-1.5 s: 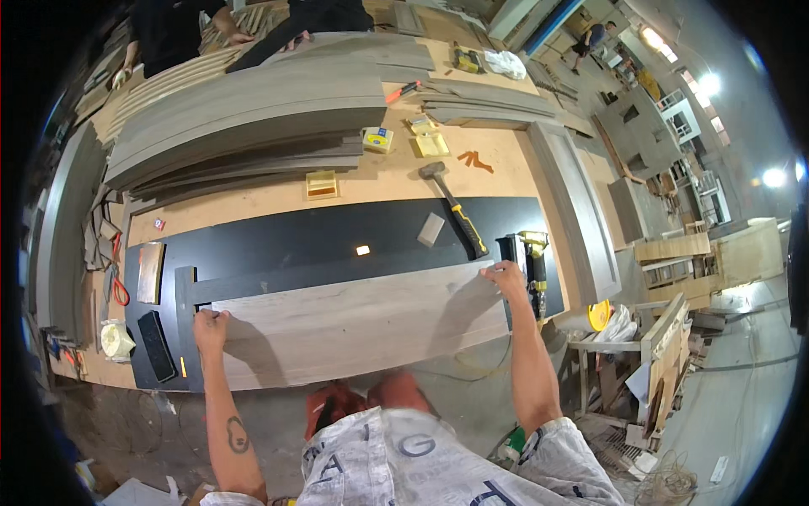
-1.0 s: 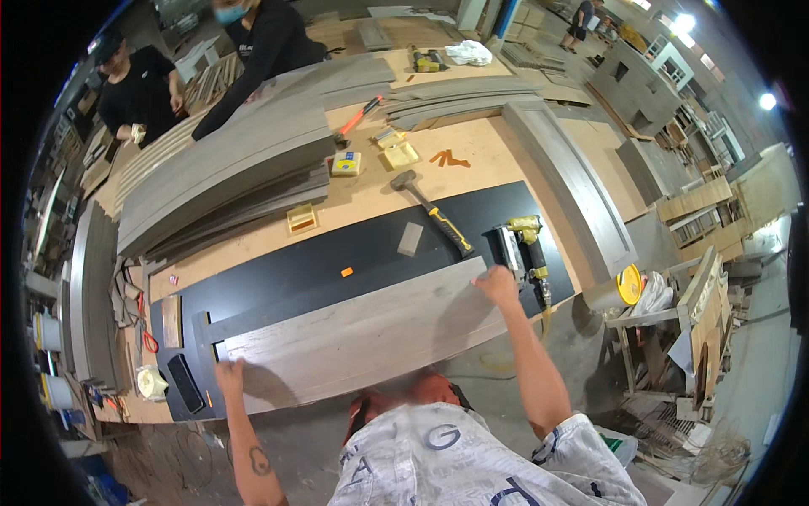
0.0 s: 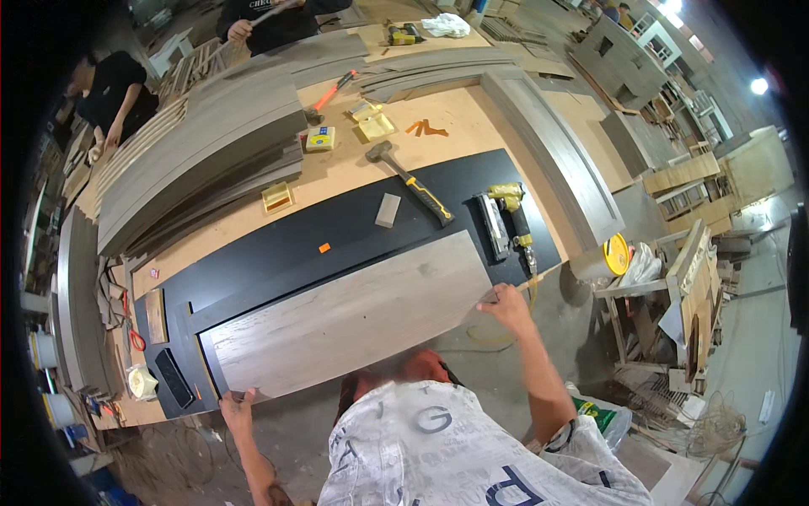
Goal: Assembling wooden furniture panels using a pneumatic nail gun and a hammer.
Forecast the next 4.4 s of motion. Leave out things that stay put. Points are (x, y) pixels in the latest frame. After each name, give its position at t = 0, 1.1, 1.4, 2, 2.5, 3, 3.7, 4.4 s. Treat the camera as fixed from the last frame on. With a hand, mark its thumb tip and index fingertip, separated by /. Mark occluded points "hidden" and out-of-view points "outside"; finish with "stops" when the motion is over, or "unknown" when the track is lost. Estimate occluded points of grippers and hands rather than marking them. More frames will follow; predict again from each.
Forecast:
left hand: (251, 397)/(234, 396) (256, 409)/(233, 394) (254, 408)/(232, 394) (232, 348)/(215, 331) (233, 343)/(221, 325) (235, 344)/(222, 328) (237, 379)/(214, 370) (245, 392)/(232, 396)
right hand: (481, 309)/(495, 292) (503, 309)/(506, 295) (503, 306)/(505, 293) (466, 263)/(474, 233) (465, 252)/(464, 231) (467, 247)/(466, 229) (468, 278)/(478, 248) (493, 218)/(509, 199)

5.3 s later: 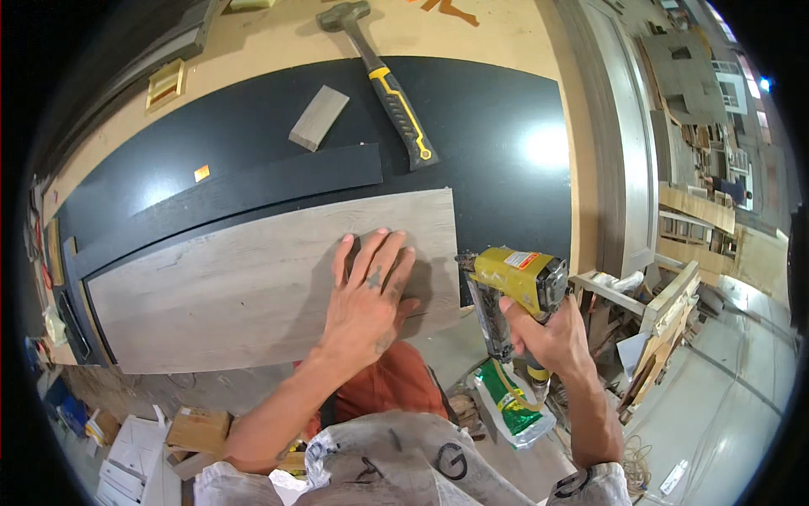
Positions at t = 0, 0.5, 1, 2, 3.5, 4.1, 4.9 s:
long grey wood-grain door panel: (268, 288) (270, 286) (269, 286) (269, 286) (314, 274) (308, 271) (277, 286)
yellow pneumatic nail gun: (512, 291) (507, 289) (511, 239) (508, 233) (490, 382) (496, 371) (414, 418)
left hand: (411, 306)/(410, 254) (412, 304)/(411, 256) (414, 309)/(414, 254) (409, 310)/(413, 254) (415, 322)/(415, 254) (415, 325)/(415, 256) (262, 343)/(210, 261)
right hand: (507, 304)/(505, 292) (502, 299)/(502, 305) (507, 249)/(509, 265) (506, 237)/(507, 244) (468, 403)/(474, 390) (479, 382)/(484, 377) (381, 457)/(409, 413)

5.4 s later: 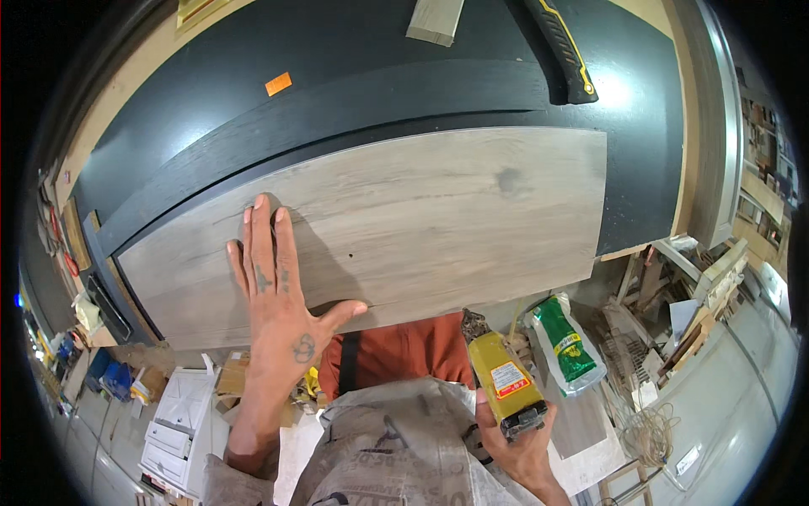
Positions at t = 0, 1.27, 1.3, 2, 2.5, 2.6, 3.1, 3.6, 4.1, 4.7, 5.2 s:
long grey wood-grain door panel: (377, 235) (298, 253) (299, 253) (209, 278) (204, 272) (205, 273) (216, 272) (231, 281) (168, 299) (159, 304) (158, 305)
yellow pneumatic nail gun: (504, 379) (535, 194) (537, 193) (271, 259) (297, 250) (295, 250) (402, 382) (388, 384) (180, 271) (169, 275) (272, 395)
left hand: (365, 310)/(282, 209) (431, 181)/(420, 135) (432, 181)/(421, 135) (225, 247)/(197, 207) (225, 246)/(195, 205) (227, 247)/(196, 205) (224, 246)/(198, 204) (222, 238)/(200, 198) (172, 257)/(147, 230) stops
right hand: (469, 421)/(502, 375) (519, 202)/(521, 224) (519, 201)/(520, 224) (252, 271)/(281, 286) (279, 262)/(303, 272) (275, 262)/(302, 272) (375, 402)/(389, 391) (365, 402)/(379, 391) (168, 286)/(195, 297) (163, 290)/(189, 313) (261, 410)/(272, 400)

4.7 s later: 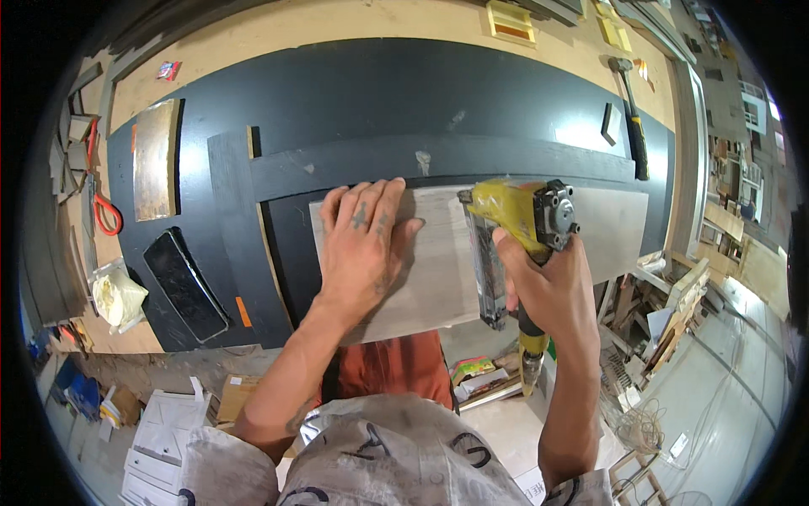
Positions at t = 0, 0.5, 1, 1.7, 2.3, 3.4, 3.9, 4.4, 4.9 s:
long grey wood-grain door panel: (487, 257) (491, 257) (456, 262) (449, 252) (451, 246) (467, 236) (459, 237) (456, 229) (485, 251)
yellow pneumatic nail gun: (513, 230) (503, 359) (510, 361) (418, 378) (404, 373) (362, 243) (380, 233) (416, 291) (350, 314)
left hand: (414, 224)/(403, 180) (421, 224)/(399, 182) (321, 310)/(311, 292) (361, 342)/(361, 335) (361, 340)/(362, 336) (342, 265)/(327, 239) (344, 269)/(328, 244) (359, 323)/(346, 302) (340, 319)/(331, 305)
right hand: (503, 243)/(511, 268) (491, 377)/(494, 367) (496, 379)/(503, 371) (418, 413)/(420, 369) (405, 405)/(404, 373) (366, 270)/(390, 258) (388, 251)/(408, 245) (408, 335)/(440, 306) (358, 340)/(387, 327)

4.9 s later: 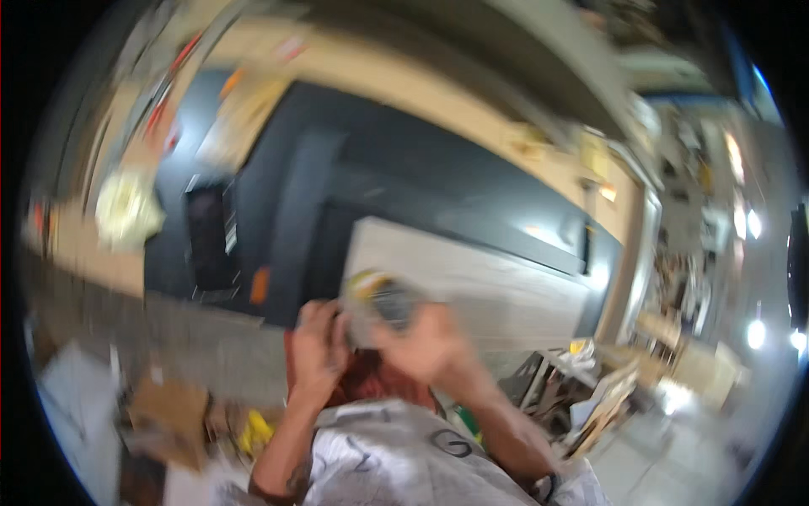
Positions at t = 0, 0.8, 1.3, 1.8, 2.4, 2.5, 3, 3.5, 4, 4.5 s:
long grey wood-grain door panel: (474, 291) (472, 283) (554, 328) (564, 323) (511, 309) (511, 309) (517, 297) (497, 291) (511, 295) (515, 296)
yellow pneumatic nail gun: (382, 301) (600, 301) (604, 306) stops
small grey wooden block: (577, 227) (577, 227) (577, 227) (577, 227) (577, 227) (577, 227) (577, 227) (558, 212) (474, 231) (362, 259)
left hand: (344, 318)/(339, 305) (314, 285)/(291, 286) (335, 275)/(315, 294) (330, 205)/(290, 239) (336, 208)/(303, 215) (347, 249)/(320, 243) (335, 293)/(323, 295) (358, 287)/(343, 278) (380, 251)/(361, 233) (366, 257)/(349, 242)
right hand: (377, 326)/(394, 327) (588, 292)/(606, 291) (620, 313)/(622, 303) (626, 294)/(609, 298) (587, 302)/(584, 293) (576, 309)/(585, 298) (581, 286)/(597, 279) (540, 215)/(552, 196) (406, 276)/(404, 256) (423, 273)/(430, 248)

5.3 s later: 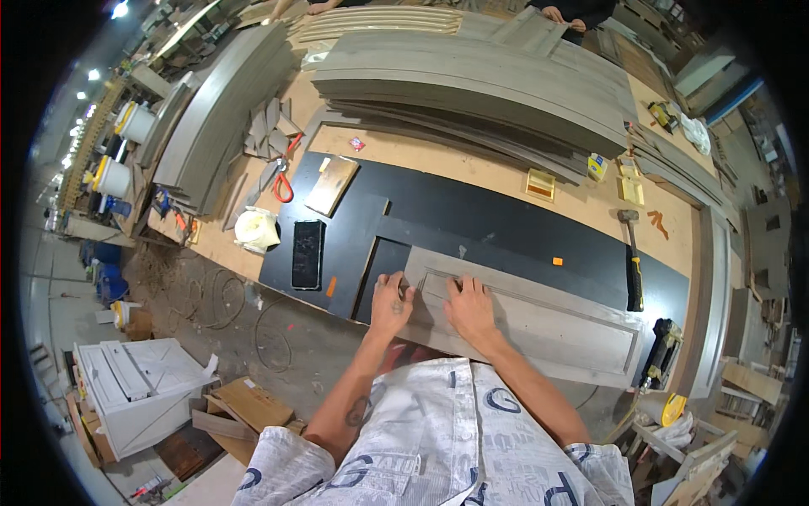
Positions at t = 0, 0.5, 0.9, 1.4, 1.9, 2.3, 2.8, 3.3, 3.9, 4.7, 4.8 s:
hammer with yellow and black handle: (635, 259) (635, 259) (635, 259) (635, 259) (635, 259) (635, 259) (639, 255) (473, 358) (444, 346) stops
left hand: (410, 291)/(402, 276) (411, 293)/(403, 273) (414, 295)/(404, 274) (405, 282)/(396, 274) (402, 285)/(397, 276) (429, 293)/(411, 281) (428, 294)/(401, 268) (432, 293)/(402, 268) (434, 291)/(404, 269) (431, 290)/(404, 262) (432, 290)/(406, 259)
right hand: (448, 303)/(453, 285) (443, 310)/(460, 299) (425, 308)/(446, 301) (418, 305)/(438, 285) (435, 307)/(443, 286) (435, 307)/(444, 296) (635, 255)/(642, 249) (478, 332)/(467, 344) (456, 319)/(443, 332) stops

